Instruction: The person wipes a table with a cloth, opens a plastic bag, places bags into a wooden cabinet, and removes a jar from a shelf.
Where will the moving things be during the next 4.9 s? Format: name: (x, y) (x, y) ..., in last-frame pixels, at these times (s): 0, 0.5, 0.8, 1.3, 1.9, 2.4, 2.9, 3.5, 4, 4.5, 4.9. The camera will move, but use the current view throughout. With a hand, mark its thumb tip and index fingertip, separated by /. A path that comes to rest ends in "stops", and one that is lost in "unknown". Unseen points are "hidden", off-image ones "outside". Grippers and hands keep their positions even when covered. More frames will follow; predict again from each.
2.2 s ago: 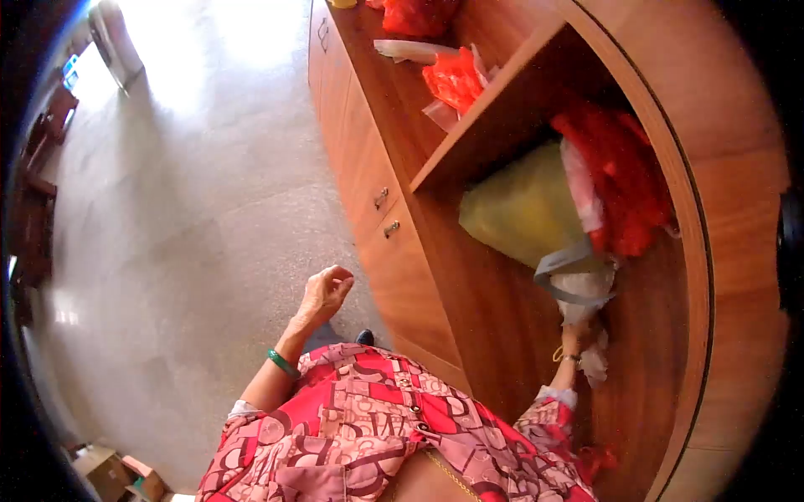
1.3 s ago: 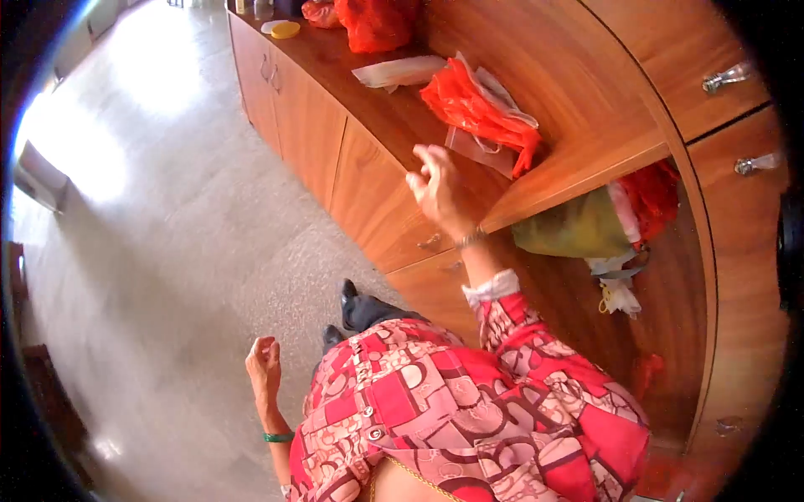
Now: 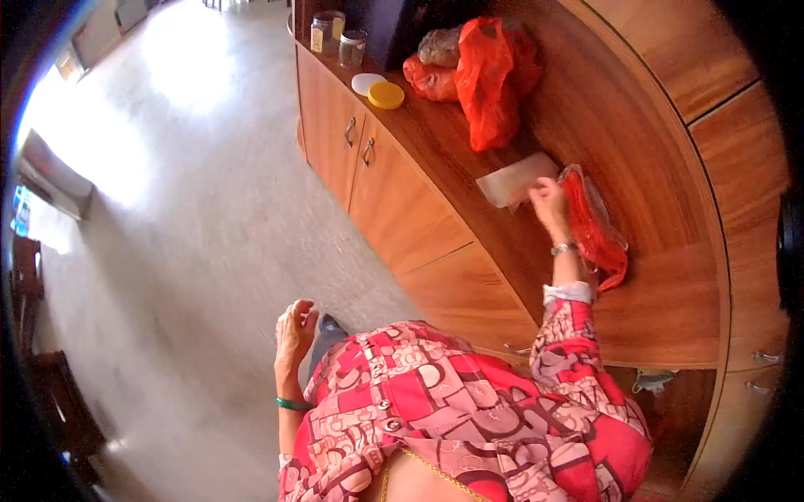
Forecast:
flat translucent white packet: (518, 181) (649, 210) stops
large filled red plastic bag: (495, 78) (587, 146) (612, 171) (590, 154) (576, 175) (581, 183) (597, 199) (642, 152) stops
yellow jar lid: (386, 94) (386, 94) (386, 94) (386, 94) (386, 94) (386, 94) (386, 94) (386, 94) (386, 94) (386, 94) (558, 188)
left hand: (313, 313)/(309, 307) (308, 322)/(305, 317) (322, 319)/(317, 313) (329, 312)/(325, 304) (320, 309)/(317, 300) (332, 306)/(328, 297) (326, 323)/(321, 316) (314, 346)/(307, 338) (325, 343)/(319, 337) (333, 312)/(328, 301) (317, 318)/(313, 309)
right hand: (530, 192)/(537, 179) (541, 201)/(550, 180) (563, 201)/(589, 187) (542, 186)/(552, 174) (570, 172)/(580, 158) (547, 213)/(575, 203) (574, 210)/(603, 219) (463, 181)/(470, 165) (467, 156)/(477, 141) (521, 203)/(519, 203) (560, 183)/(576, 181)

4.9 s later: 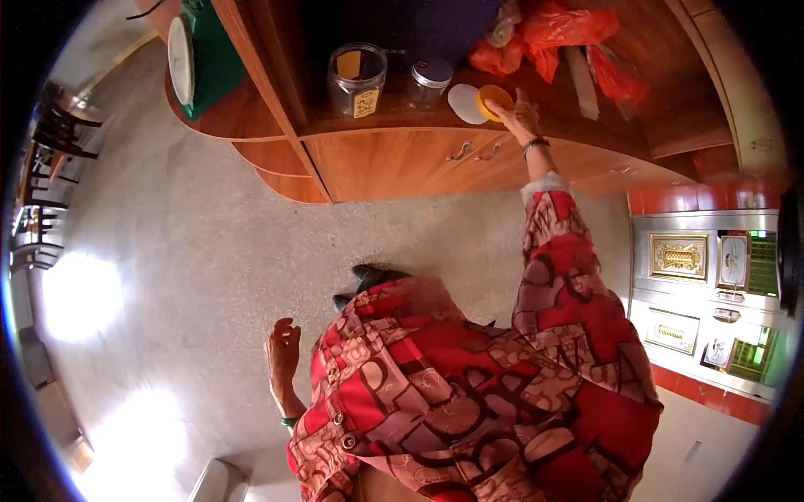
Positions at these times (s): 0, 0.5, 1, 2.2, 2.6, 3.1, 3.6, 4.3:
yellow jar lid: (495, 102) (479, 41) (344, 54) (334, 65) (258, 234) (247, 246) (243, 250) (358, 226)
clear plastic jar with yellow label: (357, 80) (357, 80) (357, 80) (333, 89) (229, 277) (209, 286) (206, 286) (316, 233)
left hand: (295, 329)/(291, 321) (302, 327)/(295, 319) (304, 329)/(298, 321) (307, 324)/(299, 314) (237, 252)/(286, 232) (230, 260)/(211, 243) (229, 256)/(216, 238) (335, 243)/(289, 202)
right hand: (490, 97)/(511, 88) (491, 52)/(514, 31) (351, 82)/(353, 40) (354, 91)/(342, 46) (295, 262)/(255, 200) (267, 203)/(271, 189) (279, 235)/(281, 195) (383, 177)/(360, 189)

